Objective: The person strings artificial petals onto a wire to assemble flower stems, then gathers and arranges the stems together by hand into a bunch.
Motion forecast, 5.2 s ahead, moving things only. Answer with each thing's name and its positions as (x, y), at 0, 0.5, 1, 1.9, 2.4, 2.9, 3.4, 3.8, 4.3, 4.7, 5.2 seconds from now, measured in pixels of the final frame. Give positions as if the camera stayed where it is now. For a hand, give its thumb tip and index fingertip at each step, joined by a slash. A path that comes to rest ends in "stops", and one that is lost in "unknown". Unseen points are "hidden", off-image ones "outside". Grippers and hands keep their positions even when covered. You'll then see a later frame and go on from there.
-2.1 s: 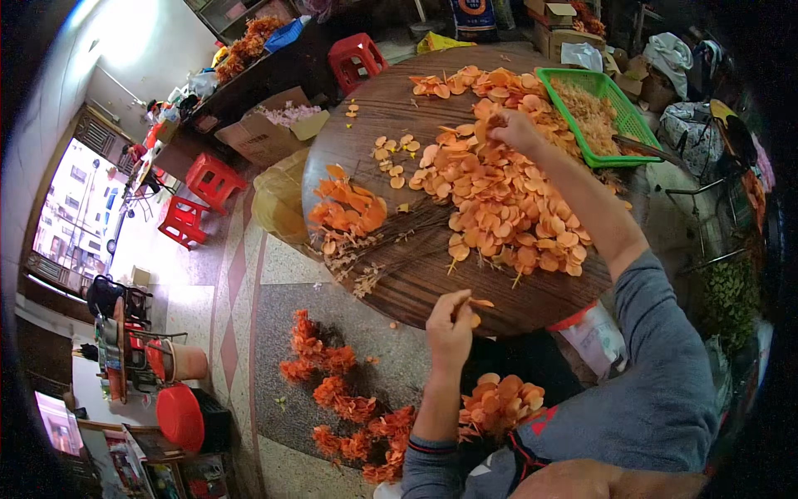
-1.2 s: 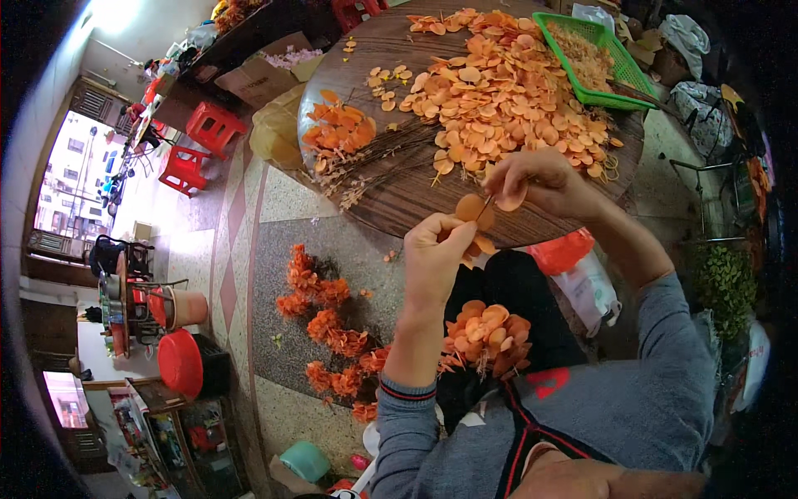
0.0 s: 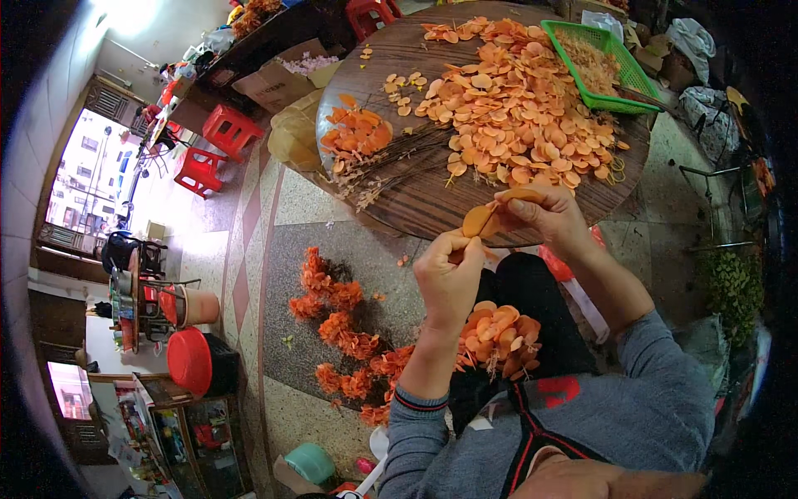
wire stem with orange petals: (484, 249) (488, 250) (469, 244) (463, 239) (476, 225) (472, 235) (469, 239) (471, 242) (496, 255) (503, 255) (511, 260)
orange fabric petal piece: (491, 213) (493, 227) (455, 231) hidden hidden hidden hidden hidden hidden hidden hidden
orange fabric petal piece: hidden hidden hidden (507, 93) (482, 195) (481, 207) (481, 207) (482, 213) (495, 214) (497, 216) (501, 221)
left hand: (473, 241)/(473, 242) (476, 243)/(478, 243) (467, 239)/(467, 245) (452, 223)/(454, 232) (476, 219)/(471, 226) (469, 231)/(465, 239) (470, 228)/(459, 223) (473, 229)/(460, 227) (493, 236)/(478, 232) (493, 240)/(484, 239) (496, 246)/(485, 244)
right hand: (513, 202)/(498, 197) (504, 245)/(499, 216) (493, 254)/(474, 237) (513, 99)/(523, 103) (508, 197)/(499, 187) (500, 203)/(491, 196) (503, 205)/(500, 198) (507, 221)/(506, 209) (516, 209)/(517, 200) stops

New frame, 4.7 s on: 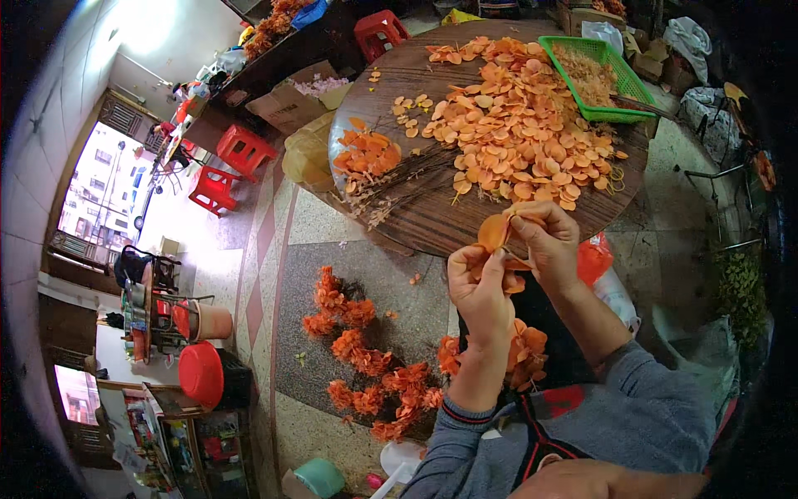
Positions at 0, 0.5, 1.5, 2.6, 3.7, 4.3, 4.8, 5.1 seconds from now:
wire stem with orange petals: (504, 267) (512, 271) (494, 277) (496, 281) (505, 275) (494, 255) (519, 252) (521, 255)
orange fabric petal piece: (497, 230) (502, 235) (495, 248) (498, 247) (500, 248) (490, 245) hidden hidden
left hand: (495, 253)/(486, 252) (497, 259)/(487, 257) (490, 264)/(482, 245) (490, 267)/(484, 260) (499, 261)/(492, 261) (506, 249)/(476, 222) (515, 294)/(513, 274) (520, 286)/(520, 274)
right hand: (520, 219)/(518, 214) (519, 222)/(516, 215) (515, 235)/(509, 227) (519, 232)/(517, 228) (513, 241)/(518, 232) (525, 222)/(516, 217) (528, 218)/(524, 234) (526, 221)/(518, 234)

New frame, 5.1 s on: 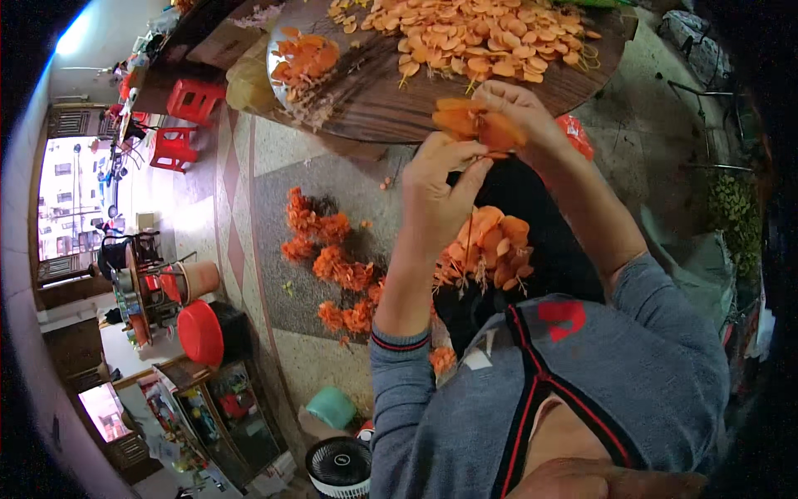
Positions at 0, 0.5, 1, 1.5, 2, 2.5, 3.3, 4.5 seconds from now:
wire stem with orange petals: (480, 127) (502, 97) (478, 136) (469, 144) (489, 117) (488, 123) (485, 139) (484, 147)
left hand: (483, 162)/(481, 149) (491, 224)/(503, 220) (466, 163)/(466, 139) (471, 162)/(467, 151) (494, 226)/(498, 218) (492, 234)/(493, 230) (426, 209)/(411, 169) (486, 223)/(485, 217)
right hand: (481, 90)/(474, 106) (510, 67)/(497, 67) (473, 108)/(464, 117) (464, 117)/(469, 135) (488, 90)/(479, 97) (487, 98)/(476, 103) (480, 110)/(477, 119) (479, 99)/(468, 108)

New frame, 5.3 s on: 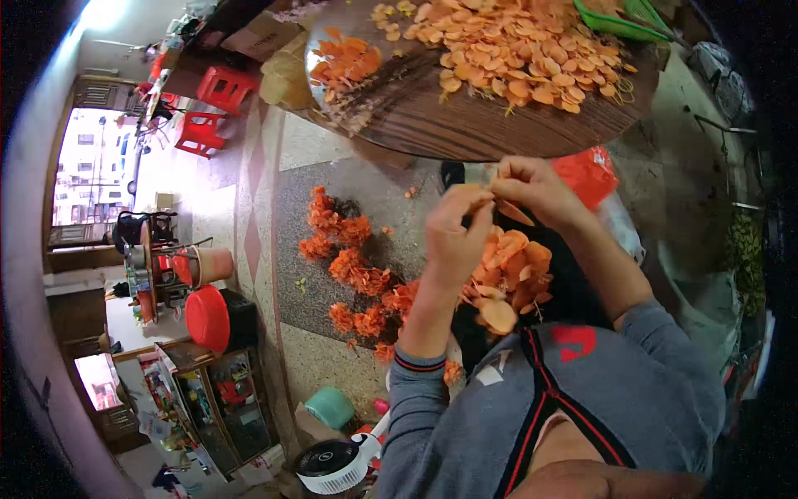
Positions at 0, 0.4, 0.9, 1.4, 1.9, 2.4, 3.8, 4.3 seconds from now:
wire stem with orange petals: (504, 212) (514, 226) (513, 244) (480, 235) (468, 243) hidden hidden hidden
bunch of orange petal stems: (509, 277) (509, 277) (506, 283) (480, 279) (482, 266) (503, 275) stops
thin brown wire stem: hidden hidden hidden hidden hidden hidden (405, 87) (447, 151)
left hand: (488, 203)/(488, 197) (500, 223)/(501, 222) (503, 248)/(507, 244) (475, 244)/(478, 234) (455, 241)/(459, 241) (477, 255)/(484, 258) (405, 192)/(400, 176) (427, 170)/(432, 156)
right hand: (493, 184)/(499, 191) (504, 172)/(509, 183) (508, 143)/(507, 154) (495, 132)/(496, 142) (568, 134)/(566, 136) (573, 146)/(570, 150) (422, 90)/(422, 86) (475, 144)/(467, 137)

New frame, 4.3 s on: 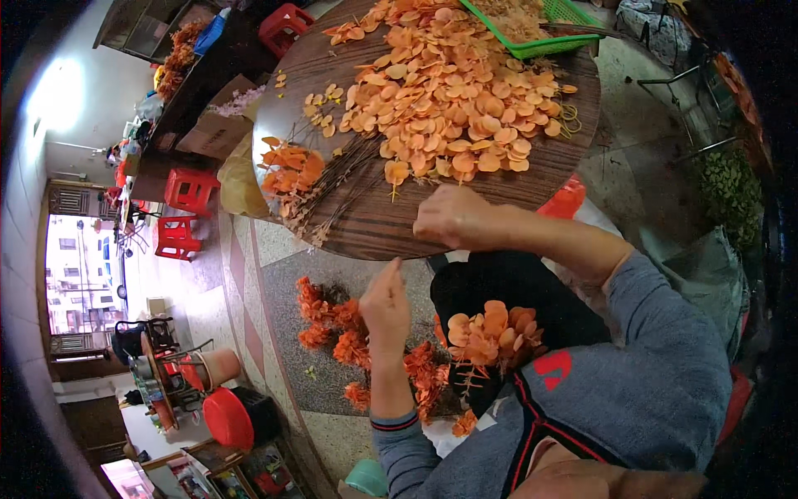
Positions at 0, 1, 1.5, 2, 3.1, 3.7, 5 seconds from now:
thin brown wire stem: (407, 249) (456, 262) (465, 267) (474, 257) (438, 167) (453, 208) (457, 245)
small orange petal piece: hidden hidden hidden (508, 132) (499, 107) (476, 174) (458, 231)
left hand: (394, 274)/(394, 258) (452, 277)/(455, 259) (460, 279)/(465, 263) (470, 271)/(473, 254) (445, 158)/(452, 164) (443, 221)/(442, 198) (457, 240)/(467, 242)
right hand: (432, 234)/(422, 230) (530, 150)/(527, 140) (527, 149)/(529, 141) (507, 136)/(510, 134) (492, 120)/(498, 121) (480, 170)/(475, 173) (469, 229)/(456, 230)

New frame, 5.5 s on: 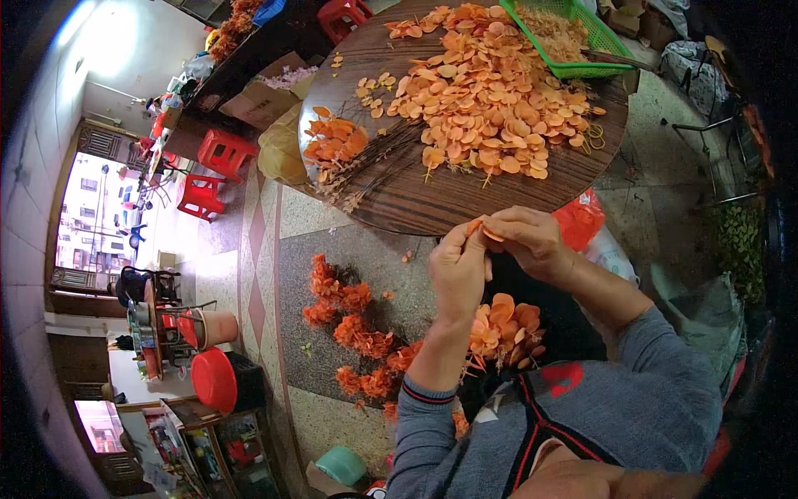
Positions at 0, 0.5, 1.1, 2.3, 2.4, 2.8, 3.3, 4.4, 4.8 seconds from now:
thin brown wire stem: (481, 237) (489, 242) (481, 249) (484, 234) (484, 233) (485, 235) (489, 235) (429, 227) (422, 239)
small orange petal piece: (484, 228) (490, 228) (486, 255) (488, 245) (488, 244) (490, 246) (495, 244) (444, 222) (422, 237)
small orange petal piece: hidden hidden (518, 147) (480, 220) (480, 221) (485, 221) (482, 220) (425, 213) (430, 220)
left hand: (481, 226)/(492, 226) (483, 250)/(466, 222) (478, 252)/(482, 243) (478, 231)/(486, 224) (479, 230)/(487, 226) (480, 233)/(489, 240) (484, 230)/(492, 230) (435, 228)/(429, 210) (419, 236)/(422, 219)
right hand: (497, 241)/(485, 223) (505, 236)/(498, 220) (514, 173)/(513, 165) (498, 208)/(495, 200) (498, 210)/(495, 203) (502, 224)/(503, 214) (499, 228)/(502, 224) (444, 142)/(427, 130) (445, 81)/(423, 73)

